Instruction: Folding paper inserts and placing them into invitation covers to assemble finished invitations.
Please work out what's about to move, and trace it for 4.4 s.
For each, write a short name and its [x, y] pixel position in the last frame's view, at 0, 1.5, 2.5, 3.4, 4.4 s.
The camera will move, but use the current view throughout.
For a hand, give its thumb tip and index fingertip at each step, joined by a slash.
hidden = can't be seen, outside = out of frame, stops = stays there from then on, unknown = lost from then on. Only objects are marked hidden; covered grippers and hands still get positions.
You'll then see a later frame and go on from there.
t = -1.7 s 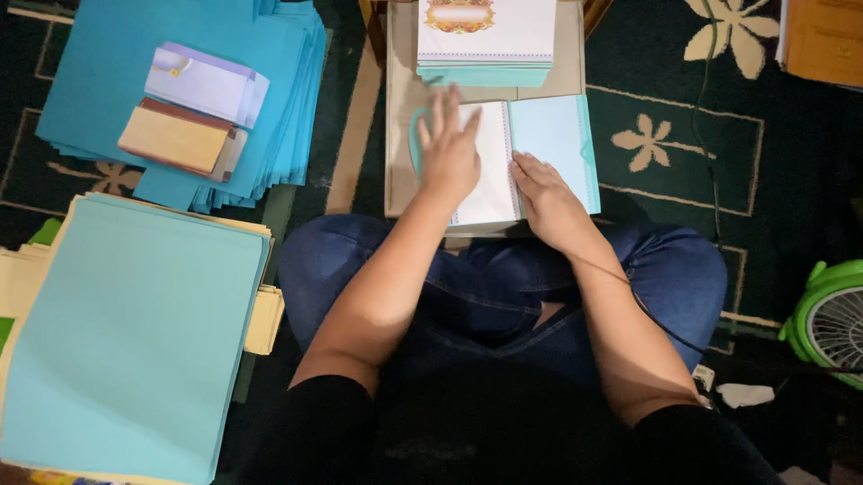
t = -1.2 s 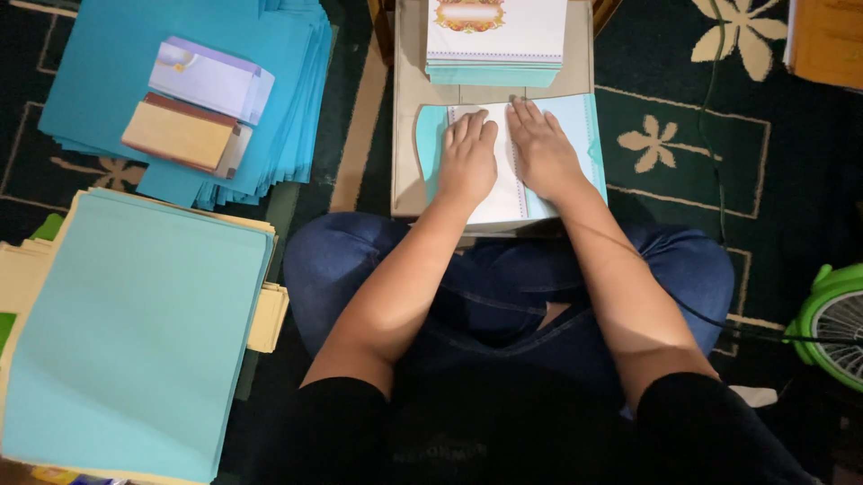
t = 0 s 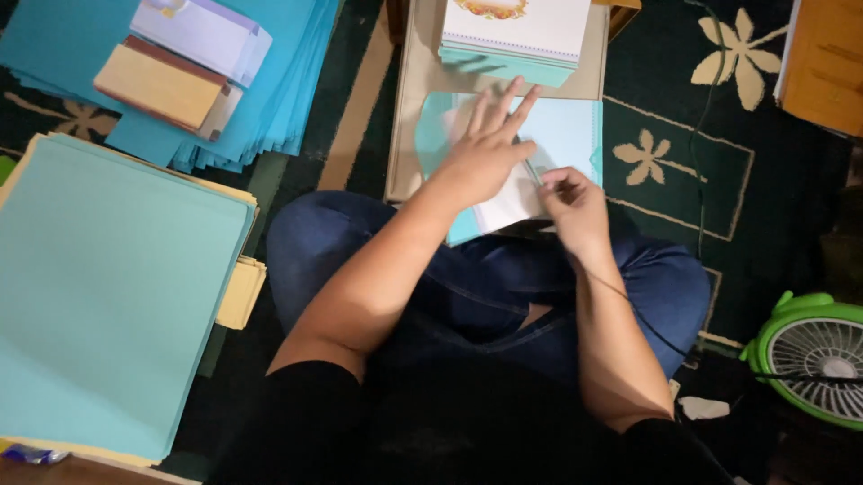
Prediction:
left hand: [502, 160]/[511, 165] [497, 152]/[496, 116] [500, 156]/[522, 164] [486, 149]/[524, 129] [498, 151]/[501, 133]
right hand: [545, 191]/[543, 182] [520, 160]/[504, 116] [563, 168]/[551, 158] [519, 201]/[546, 161] [518, 180]/[506, 149]

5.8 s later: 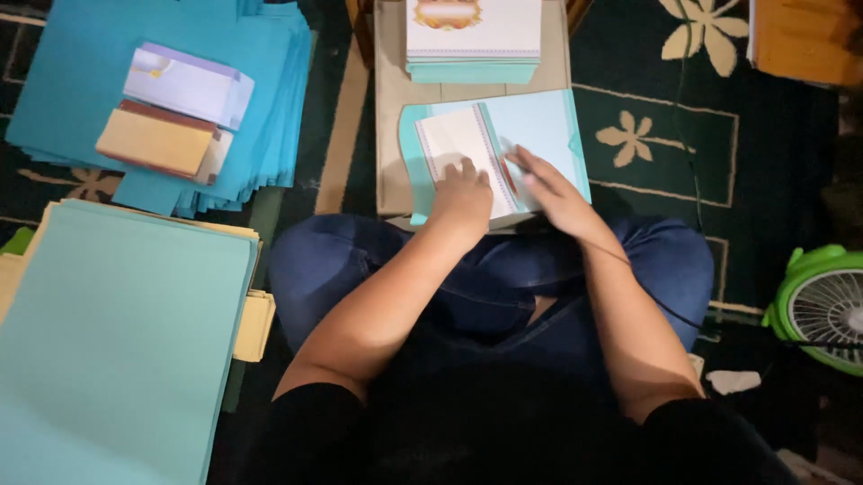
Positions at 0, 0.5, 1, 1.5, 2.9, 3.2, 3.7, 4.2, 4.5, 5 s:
white and teal invitation bundle with red-gold ornament: [469, 162] [515, 77] [472, 22] [473, 18] [477, 37] stops
white and teal invitation bundle with red-gold ornament: hidden [430, 140] [430, 140] [430, 140] [508, 141] [512, 142] [496, 137] [477, 155] [466, 154] [476, 150]
pile of unfolded pale blue sheets with teal flaps: [539, 135] hidden hidden hidden [503, 164] [510, 165] [542, 137] stops
left hand: [479, 228]/[483, 174] [443, 99]/[430, 78] [441, 112]/[436, 89] [466, 139]/[463, 125] [518, 133]/[517, 136] [519, 127]/[512, 131] [468, 139]/[447, 71] [484, 148]/[479, 112] [482, 149]/[477, 110] [478, 151]/[470, 107]
right hand: [525, 176]/[516, 148] [553, 105]/[566, 97] [522, 25]/outside [533, 22]/[537, 5] [563, 153]/[525, 143] [568, 152]/[533, 140] [518, 185]/[503, 149] [503, 145]/[491, 110] [517, 195]/[495, 156] [532, 211]/[520, 175]

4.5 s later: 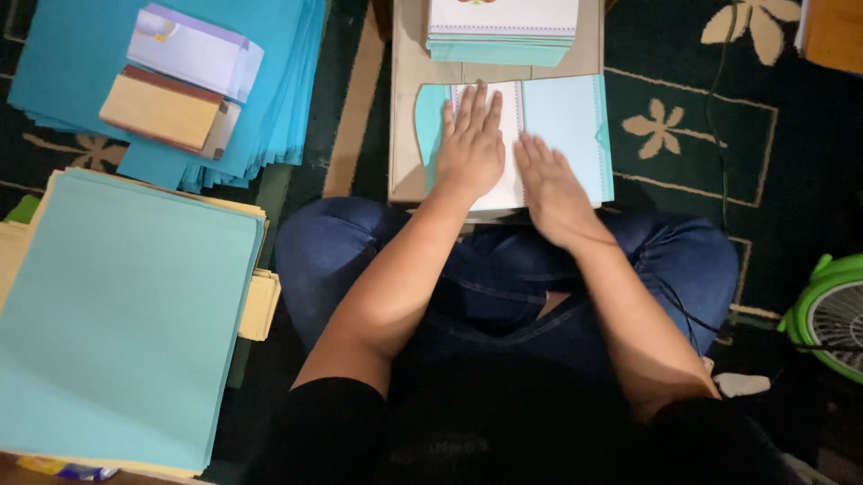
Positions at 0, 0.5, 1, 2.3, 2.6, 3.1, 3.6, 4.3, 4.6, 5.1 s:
white and teal invitation bundle with red-gold ornament: [488, 145] [499, 143] [497, 147] [487, 153] [488, 155] [483, 157] [491, 167] [516, 158] [509, 161] [508, 157]
left hand: [501, 135]/[499, 93] [497, 137]/[491, 88] [491, 139]/[543, 109] [500, 134]/[501, 92] [502, 148]/[501, 104] [502, 147]/[500, 104] [489, 134]/[492, 116] [506, 142]/[526, 153] [497, 133]/[520, 107] [510, 139]/[514, 146]
right hand: [535, 186]/[515, 143] [551, 205]/[541, 165] [527, 184]/[536, 182] [531, 181]/[516, 159] [523, 138]/[507, 100] [527, 167]/[510, 128] [535, 190]/[523, 159] [578, 146]/[569, 131] [549, 169]/[550, 152] [567, 157]/[557, 145]

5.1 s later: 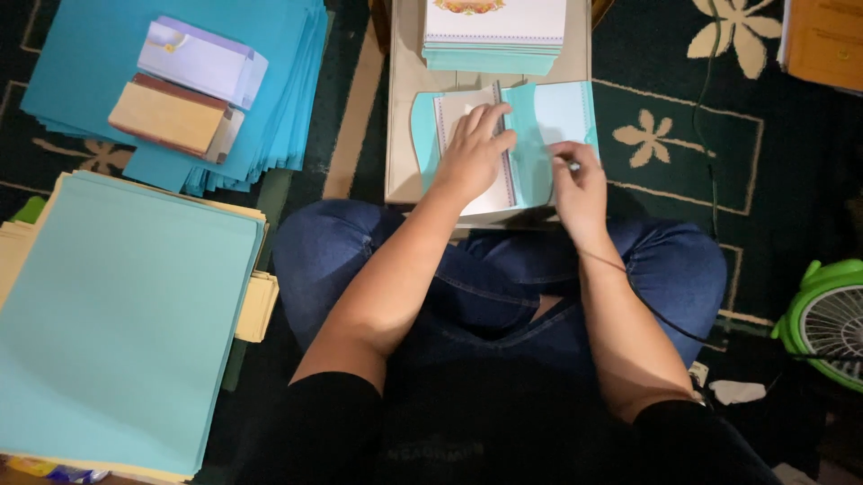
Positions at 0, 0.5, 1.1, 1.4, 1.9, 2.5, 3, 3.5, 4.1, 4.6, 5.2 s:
white and teal invitation bundle with red-gold ornament: [492, 151] [476, 149] [485, 154] [486, 155] [481, 154] [481, 164] [518, 110] outside outside stops
white and teal invitation bundle with red-gold ornament: hidden hidden hidden hidden hidden hidden [460, 163] [460, 163] [498, 145] [564, 147] [570, 145]
pile of unfolded pale blue sheets with teal flaps: [561, 119] [561, 119] [561, 119] [561, 119] [561, 119] [561, 119] hidden hidden hidden [534, 152] [506, 163]
left hand: [500, 144]/[505, 150] [493, 146]/[505, 117] [484, 138]/[476, 103] [484, 142]/[475, 103] [488, 142]/[475, 102] [492, 228]/[497, 183] [449, 96]/[463, 88] [419, 88]/[411, 61] [513, 157]/[517, 134] [520, 144]/[516, 138] [530, 113]/[517, 129]
right hand: [555, 161]/[545, 150] [510, 172]/[509, 149] [491, 149]/[495, 108] [493, 161]/[497, 120] [497, 163]/[497, 126] [555, 132]/[533, 115] [572, 114]/[594, 77] outside [584, 151]/[603, 132] [609, 135]/[584, 121] [559, 158]/[534, 143]

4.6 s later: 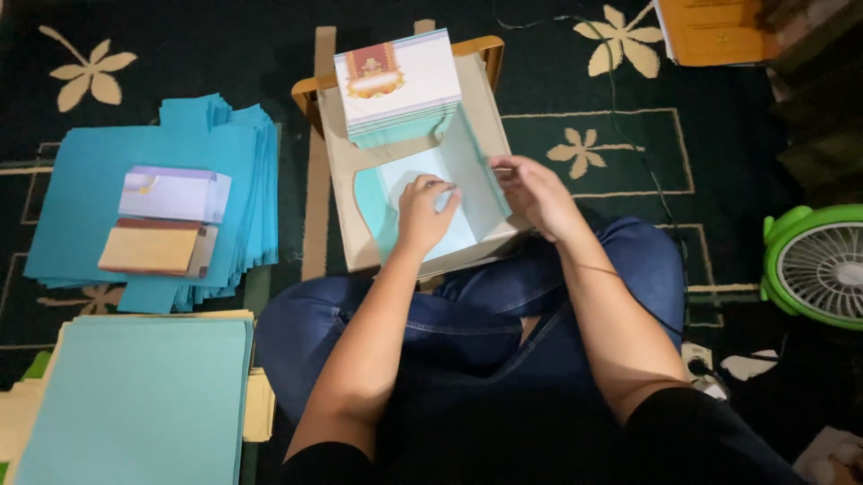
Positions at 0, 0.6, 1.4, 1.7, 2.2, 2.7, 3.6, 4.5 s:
white and teal invitation bundle with red-gold ornament: [438, 195] [420, 198] [464, 180] [462, 180] [423, 203] [385, 215] [419, 229] [408, 242]
pile of unfolded pale blue sheets with teal flaps: [465, 195] [439, 212] [490, 175] [486, 166] stops
left hand: [454, 191]/[451, 187] [442, 167]/[444, 180] [442, 188]/[440, 186] [435, 186]/[435, 190] [409, 184]/[372, 152] [426, 194]/[413, 167] [460, 253]/[460, 204] [418, 193]/[388, 157]
right hand: [514, 166]/[493, 160] [472, 198]/[451, 190] [525, 161]/[517, 151] [479, 197]/[471, 178] [462, 223]/[456, 203] [445, 184]/[426, 161] [513, 195]/[507, 171] [476, 197]/[480, 171]

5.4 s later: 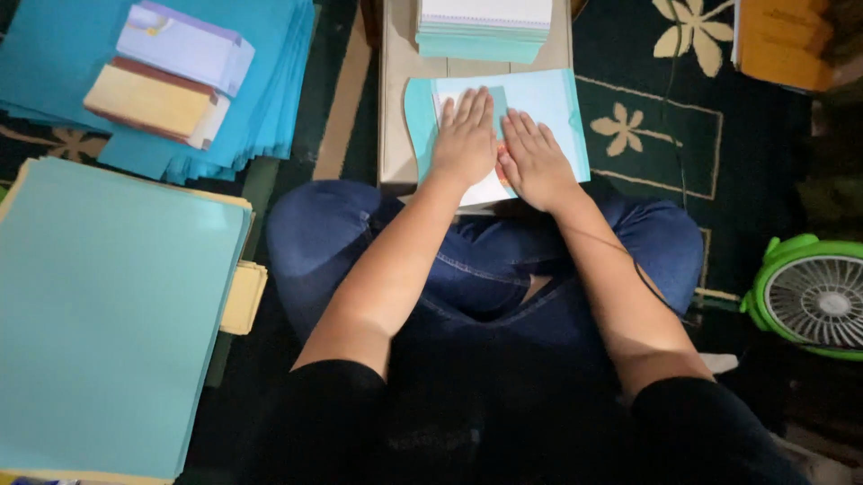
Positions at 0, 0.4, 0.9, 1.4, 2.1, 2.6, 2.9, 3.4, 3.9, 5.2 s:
white and teal invitation bundle with red-gold ornament: [479, 145] [484, 144] [484, 137] [492, 142] [480, 143] [479, 143] [479, 141] [477, 145] [508, 110] outside
left hand: [494, 130]/[489, 97] [490, 129]/[484, 93] [495, 132]/[506, 129] [501, 135]/[521, 141] [496, 126]/[496, 90] [485, 125]/[487, 105] [496, 176]/[487, 126] [479, 205]/[489, 145] [478, 131]/[494, 127] [502, 141]/[505, 117]
right hand: [502, 156]/[504, 120] [500, 135]/[498, 98] [551, 135]/[541, 116] [550, 138]/[546, 136] [516, 161]/[516, 151] [498, 127]/[493, 93] [501, 160]/[508, 128] [488, 129]/[490, 93] [564, 114]/[565, 92] [570, 123]/[591, 107]

